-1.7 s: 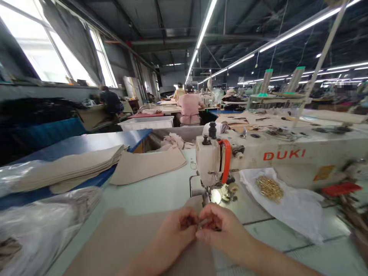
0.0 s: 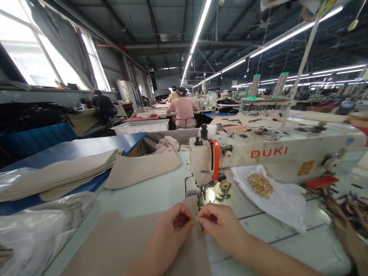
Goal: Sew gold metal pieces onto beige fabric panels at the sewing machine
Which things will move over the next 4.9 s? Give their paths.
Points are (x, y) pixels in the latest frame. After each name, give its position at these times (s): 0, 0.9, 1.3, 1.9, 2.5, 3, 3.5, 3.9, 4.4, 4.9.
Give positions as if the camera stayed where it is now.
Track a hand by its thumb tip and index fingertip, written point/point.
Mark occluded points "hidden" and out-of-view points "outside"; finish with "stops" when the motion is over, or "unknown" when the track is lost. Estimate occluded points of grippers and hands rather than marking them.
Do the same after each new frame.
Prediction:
beige fabric panel: (138, 247) (141, 259) (141, 258) (143, 254) (144, 254) (144, 247) (146, 245) (146, 244) (146, 244) (144, 249)
small gold metal ring: (196, 219) (198, 207) (199, 206) (199, 209) hidden hidden hidden hidden hidden hidden
short beige fabric loop: (194, 220) (195, 208) (196, 206) (197, 209) (197, 207) (196, 207) (197, 205) hidden hidden hidden
left hand: (192, 221)/(191, 222) (192, 218)/(196, 222) (194, 216)/(198, 223) (194, 215)/(198, 221) (195, 214)/(197, 221) (195, 214)/(197, 220) (197, 211)/(199, 217) stops
right hand: (203, 222)/(200, 229) (198, 214)/(201, 216) (199, 210)/(201, 217) (204, 219)/(206, 224) (217, 247)/(213, 245) (201, 242)/(202, 243) (201, 244)/(202, 243) (202, 242)/(203, 242) (201, 242)/(202, 243) (201, 232)/(199, 228)

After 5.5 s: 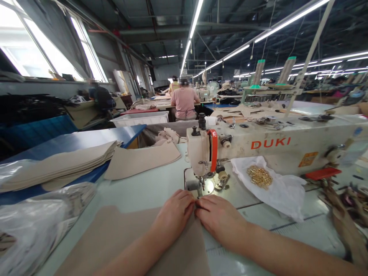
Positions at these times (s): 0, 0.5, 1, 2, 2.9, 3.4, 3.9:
beige fabric panel: (138, 241) (138, 240) (146, 227) (158, 206) (155, 215) (160, 207) (160, 204)
left hand: (194, 203)/(197, 207) (191, 207)/(199, 208) (199, 201)/(206, 202) (200, 189)/(206, 189) (198, 196)/(205, 189) (200, 194)/(205, 189) (199, 193)/(204, 187)
right hand: (198, 219)/(198, 219) (198, 219)/(199, 219) (204, 213)/(204, 211) (206, 201)/(203, 200) (207, 209)/(207, 208) (205, 207)/(207, 206) (206, 205)/(206, 205)

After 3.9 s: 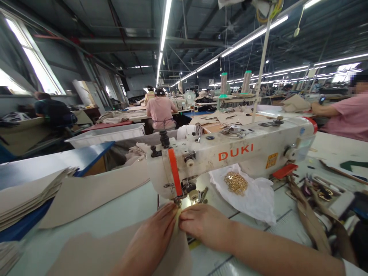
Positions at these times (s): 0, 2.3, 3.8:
beige fabric panel: (121, 251) outside (91, 194)
beige fabric panel: (18, 196) (18, 196) outside
left hand: (174, 220)/(180, 210) outside outside/(2, 214)
right hand: (183, 234)/(184, 233) (169, 270)/(159, 264) (172, 248)/(171, 256)

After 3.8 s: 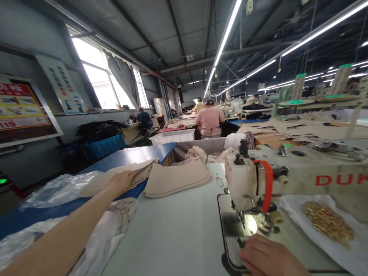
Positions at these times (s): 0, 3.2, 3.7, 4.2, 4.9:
beige fabric panel: (118, 176) (177, 261) stops
short beige fabric loop: hidden (245, 271) (221, 217) (220, 218) (220, 221)
right hand: (247, 259)/(243, 266) outside (302, 206)/(299, 200) (298, 204)/(303, 212) (289, 249)/(282, 248)

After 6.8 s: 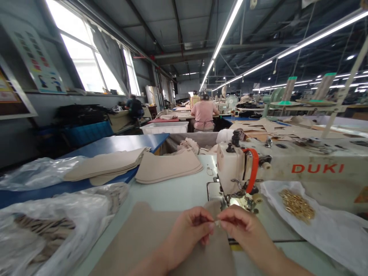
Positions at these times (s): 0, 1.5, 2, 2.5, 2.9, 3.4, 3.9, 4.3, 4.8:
small gold metal ring: (218, 222) (212, 231) (218, 224) (217, 225) (218, 225) stops
short beige fabric loop: (214, 223) (210, 231) (214, 225) (213, 225) (215, 225) (216, 222) (217, 226) stops
left hand: (217, 226)/(211, 225) (207, 239)/(208, 233) (216, 232)/(212, 225) (212, 228)/(211, 229) (215, 230)/(219, 230) (214, 225)/(215, 230) (213, 228)/(217, 230) (211, 227)/(215, 231) (214, 223)/(217, 227)
right hand: (220, 224)/(218, 224) (217, 238)/(219, 238) (222, 231)/(224, 235) (220, 232)/(219, 229) (222, 231)/(222, 231) (224, 227)/(222, 228) (224, 232)/(221, 233) (223, 230)/(219, 233) (227, 229)/(224, 233)

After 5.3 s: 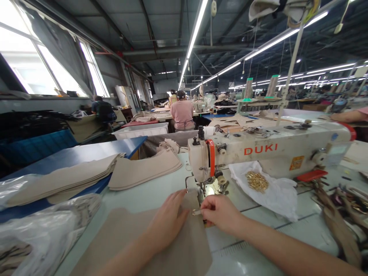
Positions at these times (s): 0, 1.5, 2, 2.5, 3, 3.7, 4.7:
beige fabric panel: (144, 241) (144, 254) (145, 250) (146, 248) (144, 251) (144, 250) (142, 254)
short beige fabric loop: (195, 212) (200, 206) (199, 206) (199, 206) hidden hidden hidden
left hand: (185, 209)/(190, 196) (195, 212)/(198, 220) (196, 212)/(197, 219) (199, 213)/(200, 219) (200, 211)/(201, 218) (200, 212)/(201, 219) (198, 217)/(203, 218)
right hand: (204, 216)/(202, 216) (209, 215)/(207, 220) (208, 242)/(208, 239) (204, 241)/(205, 244) (205, 242)/(205, 245) (205, 243)/(205, 245) (203, 230)/(201, 226)

